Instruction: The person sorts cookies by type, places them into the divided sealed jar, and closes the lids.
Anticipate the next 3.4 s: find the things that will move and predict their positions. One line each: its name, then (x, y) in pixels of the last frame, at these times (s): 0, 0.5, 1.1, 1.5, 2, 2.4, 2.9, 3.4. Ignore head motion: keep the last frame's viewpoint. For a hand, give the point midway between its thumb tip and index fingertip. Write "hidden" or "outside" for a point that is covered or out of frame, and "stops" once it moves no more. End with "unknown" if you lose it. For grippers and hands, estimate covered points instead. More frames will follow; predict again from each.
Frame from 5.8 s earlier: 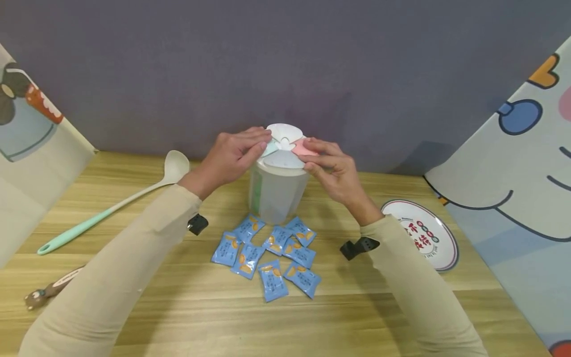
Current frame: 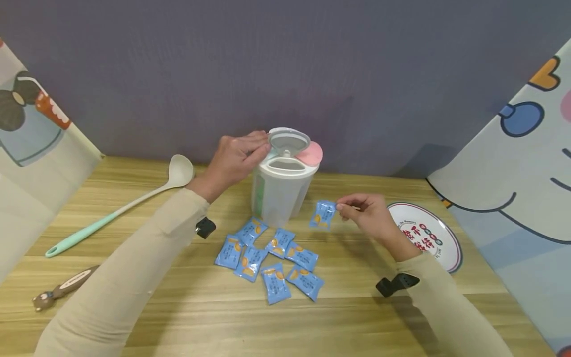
blue cookie packet: (323, 215) (329, 196) (321, 165) (309, 149) (297, 150) (296, 158) (295, 159) (277, 213)
right hand: (341, 207) (352, 188) (344, 155) (333, 141) (319, 142) (314, 150) stops

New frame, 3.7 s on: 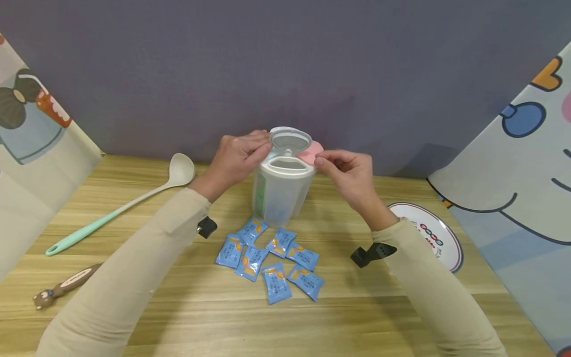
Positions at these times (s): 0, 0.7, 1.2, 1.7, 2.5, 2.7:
right hand: (320, 160) (316, 211) (315, 237) (317, 249) (316, 258) (316, 259)

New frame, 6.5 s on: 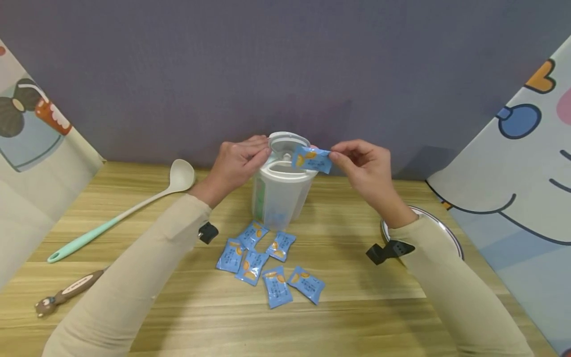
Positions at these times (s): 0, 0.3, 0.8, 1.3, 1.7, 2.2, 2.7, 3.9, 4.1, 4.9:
right hand: (335, 153) (327, 149) (316, 147) (312, 148) (316, 151) (314, 197) (304, 247) (304, 267) (306, 268) (305, 272)

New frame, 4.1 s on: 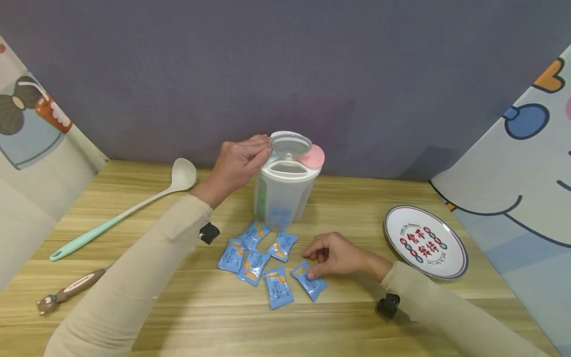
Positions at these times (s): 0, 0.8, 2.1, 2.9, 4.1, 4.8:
blue cookie packet: (310, 281) (309, 280) (318, 268) (334, 223) (315, 161) (297, 158)
right hand: (308, 269) (308, 274) (324, 258) (345, 213) (337, 154) (317, 153)

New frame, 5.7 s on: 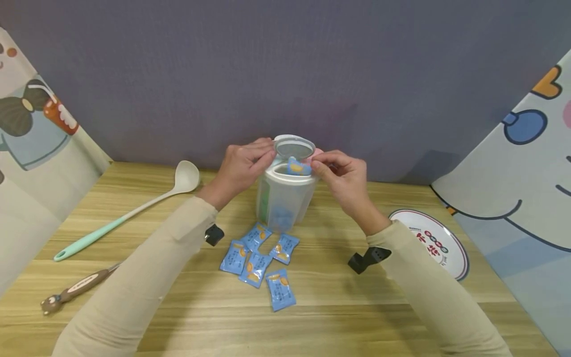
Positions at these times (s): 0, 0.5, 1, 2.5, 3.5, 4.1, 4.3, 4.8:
right hand: (315, 162) (316, 162) (321, 167) (301, 235) (297, 244) (300, 244) (302, 243) (308, 240)

